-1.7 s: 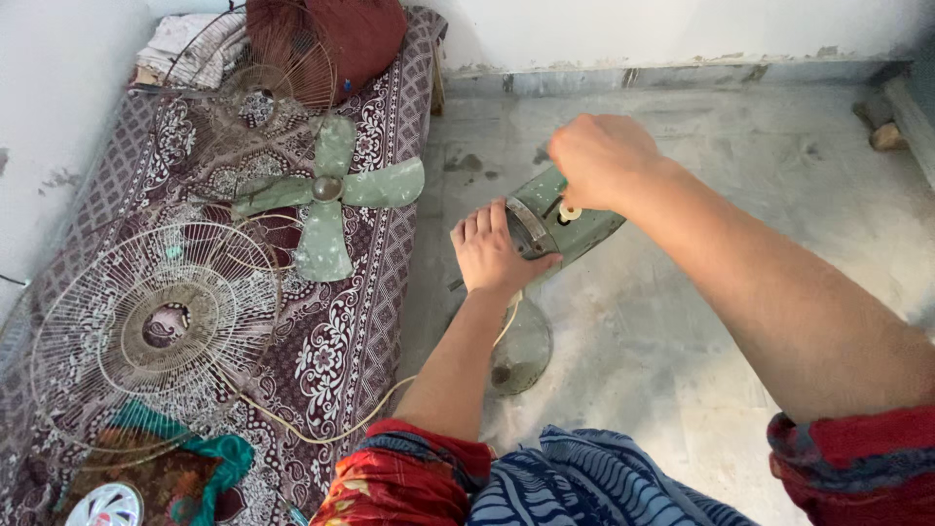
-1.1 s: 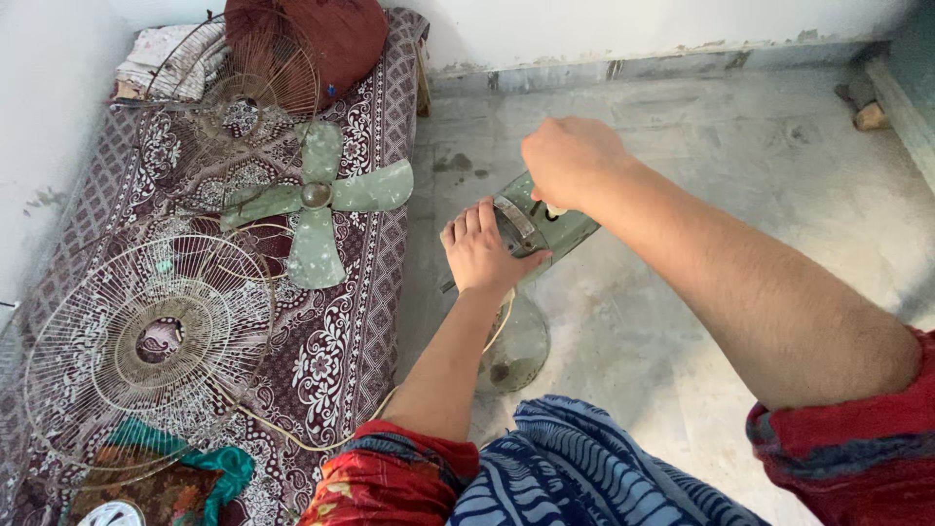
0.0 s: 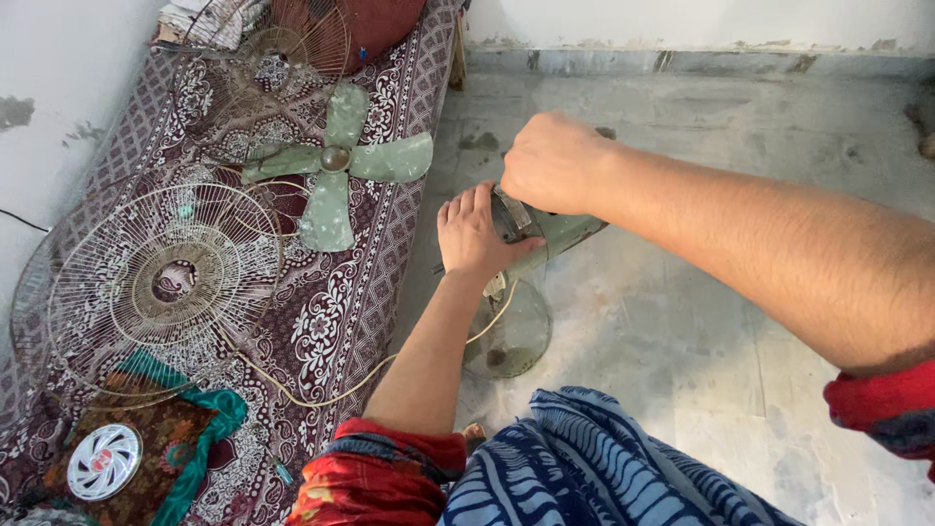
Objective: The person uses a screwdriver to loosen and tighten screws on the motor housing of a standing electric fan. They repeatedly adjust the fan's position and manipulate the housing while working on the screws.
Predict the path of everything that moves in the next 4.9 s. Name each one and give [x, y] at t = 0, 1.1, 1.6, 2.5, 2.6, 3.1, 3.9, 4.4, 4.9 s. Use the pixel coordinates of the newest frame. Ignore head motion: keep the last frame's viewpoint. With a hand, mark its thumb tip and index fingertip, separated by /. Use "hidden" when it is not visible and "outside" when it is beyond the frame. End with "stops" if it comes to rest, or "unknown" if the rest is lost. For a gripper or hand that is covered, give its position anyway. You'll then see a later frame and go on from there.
left hand: [539, 247]/[489, 183] [537, 240]/[505, 180] [536, 240]/[506, 181] [533, 242]/[504, 182] [533, 241]/[505, 183] [531, 241]/[505, 181] [534, 237]/[507, 184] [524, 228]/[515, 202] [522, 221]/[509, 199]
right hand: [547, 186]/[553, 186] [557, 174]/[560, 165] [563, 194]/[564, 163] [565, 179]/[564, 169] [535, 192]/[562, 168] [533, 181]/[561, 171] [529, 194]/[565, 173] [529, 190]/[570, 178] [525, 193]/[563, 187]

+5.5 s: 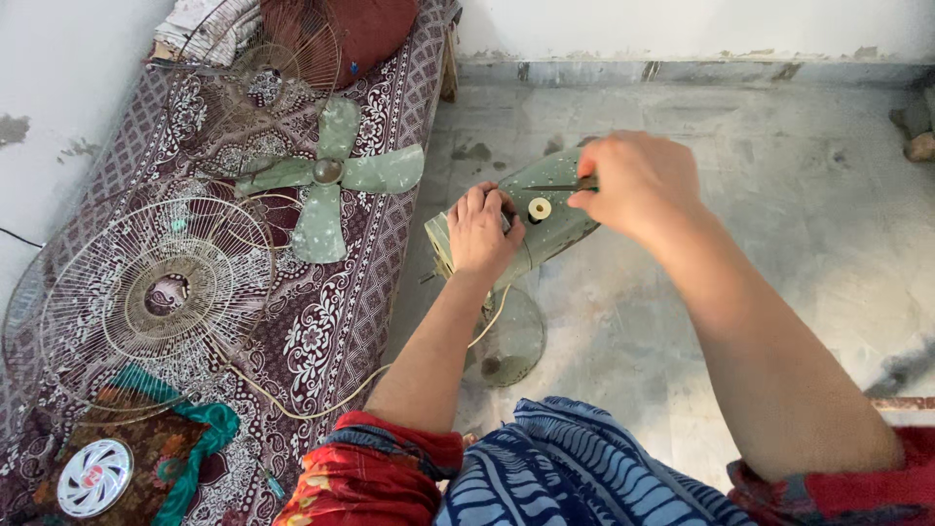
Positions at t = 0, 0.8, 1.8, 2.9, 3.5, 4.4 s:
green standing fan motor housing: [535, 222] [526, 225] [526, 225] [526, 225] [526, 225] [552, 189]
green-handled screwdriver: [576, 186] [542, 177] [281, 349] [305, 368] [384, 303] [569, 289]
small dark screw: hidden [497, 185] [276, 397] hidden hidden hidden
left hand: [517, 224]/[507, 208] [485, 193]/[490, 183] [276, 406]/[277, 399] [304, 413]/[302, 411] [366, 285]/[361, 274] [536, 254]/[546, 166]
right hand: [575, 202]/[590, 179] [526, 199]/[532, 193] [277, 381]/[278, 369] [293, 387]/[298, 379] [387, 308]/[370, 290] [571, 302]/[571, 279]

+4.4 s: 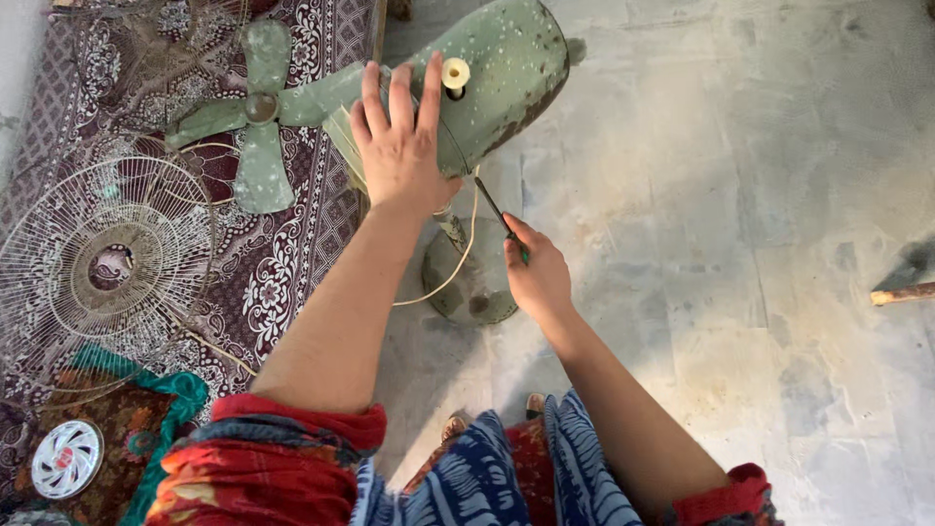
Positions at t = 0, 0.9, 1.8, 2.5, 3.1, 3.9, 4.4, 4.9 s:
green standing fan motor housing: [465, 95] [456, 86] [437, 107] stops
green-handled screwdriver: [505, 224] [496, 216] [513, 212] [552, 234] [565, 228] stops
left hand: [453, 183]/[430, 55] [453, 165]/[428, 30] [476, 201]/[474, 192] [466, 168]/[468, 168] [463, 166]/[471, 170] [467, 163]/[475, 163] [473, 163]/[474, 167] [473, 168]/[479, 166]
right hand: [508, 239]/[507, 211] [494, 236]/[497, 202] [520, 239]/[519, 214] [552, 256]/[554, 234] [563, 250]/[566, 230] stops

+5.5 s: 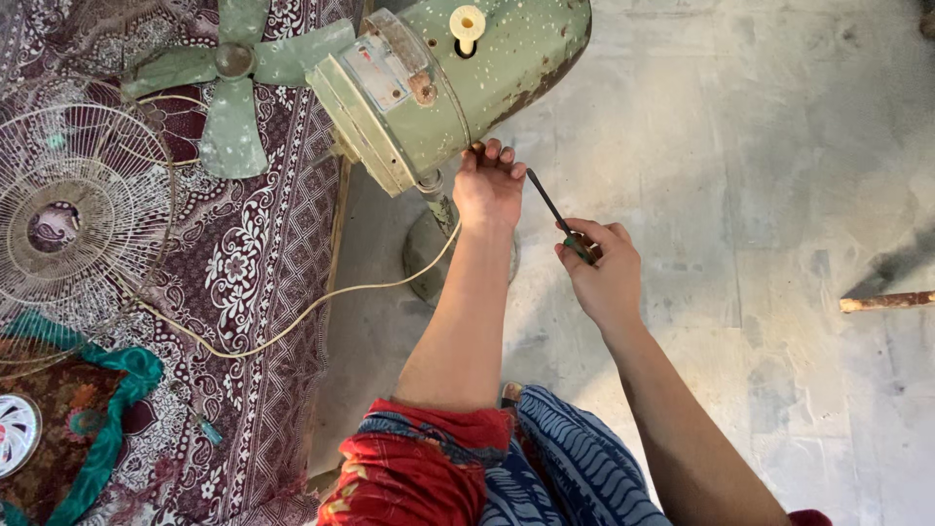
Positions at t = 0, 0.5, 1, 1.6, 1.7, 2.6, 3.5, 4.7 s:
green-handled screwdriver: [562, 222] [564, 222] [565, 223] [565, 223] [563, 225] [562, 223] [559, 226] [517, 237]
left hand: [468, 150]/[480, 152] [463, 151]/[476, 153] [464, 153]/[474, 149] [469, 151]/[472, 151] [466, 150]/[472, 150] [460, 147]/[465, 161] [461, 147]/[469, 154] [460, 196]/[472, 208]
right hand: [558, 247]/[561, 226] [560, 247]/[563, 225] [560, 248]/[562, 225] [560, 249]/[563, 226] [560, 251]/[562, 227] [558, 249]/[562, 226] [555, 251]/[558, 226] [512, 256]/[516, 231]

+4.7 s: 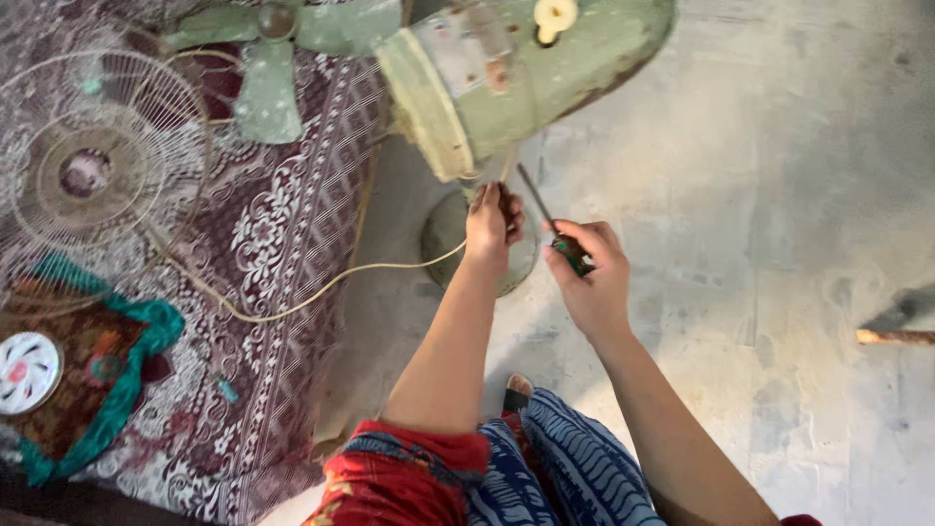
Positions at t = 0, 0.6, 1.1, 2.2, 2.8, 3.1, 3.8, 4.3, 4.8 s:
green standing fan motor housing: [519, 70] [519, 70] [519, 70] [519, 70] [537, 84] [530, 78] [506, 64] [496, 42] [474, 34]
green-handled screwdriver: [555, 231] [289, 305] [271, 310] [406, 131] [612, 128] [596, 117] [604, 46] [585, 103] [564, 95]
left hand: [493, 184]/[504, 197] [247, 350]/[245, 348] [268, 341]/[266, 340] [386, 142]/[391, 123] [515, 172]/[472, 82] [525, 176]/[462, 96] [560, 207]/[473, 143] [477, 131]/[513, 15] [481, 98]/[535, 4]
right hand: [548, 249]/[555, 224] [294, 323]/[292, 303] [262, 321]/[263, 303] [390, 148]/[401, 135] [577, 107]/[590, 134] [541, 107]/[587, 120] [553, 88]/[596, 70] [495, 119]/[569, 121] [474, 119]/[556, 106]

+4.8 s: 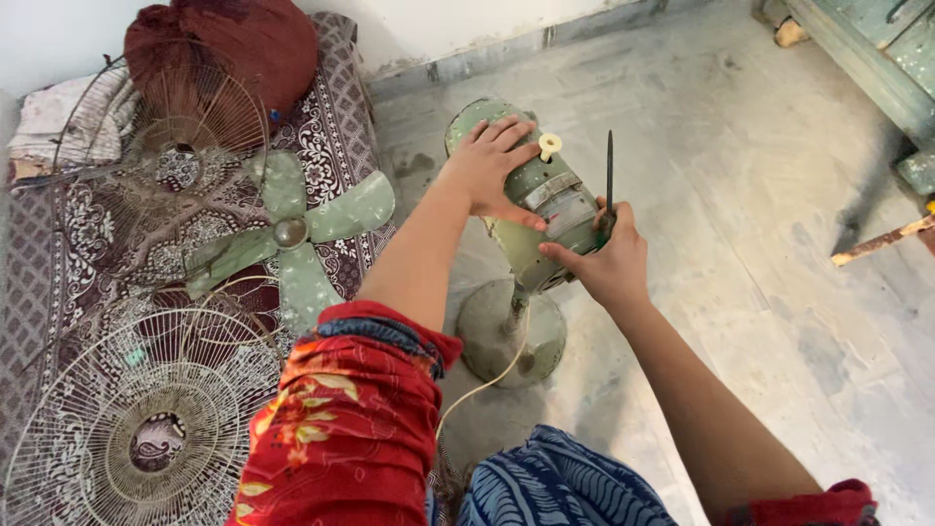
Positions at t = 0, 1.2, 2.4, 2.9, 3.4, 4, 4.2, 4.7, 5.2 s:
green standing fan motor housing: [526, 193] [517, 221] [522, 202] stops
green-handled screwdriver: [609, 202] [567, 316] [540, 309] [533, 305] [541, 312] stops
left hand: [537, 232]/[536, 146] [535, 269]/[487, 170] [542, 249]/[494, 154] [481, 242]/[475, 249] [534, 264]/[529, 260] [531, 260]/[531, 251] [531, 258]/[532, 250] [527, 257]/[529, 248] [524, 255]/[526, 250]
right hand: [543, 251]/[601, 211] [568, 333]/[568, 326] [533, 318]/[521, 321] [538, 312]/[521, 314] [529, 313]/[532, 298] [533, 317]/[534, 306] [550, 313]/[531, 308] [539, 313]/[532, 305] [548, 309]/[529, 312]

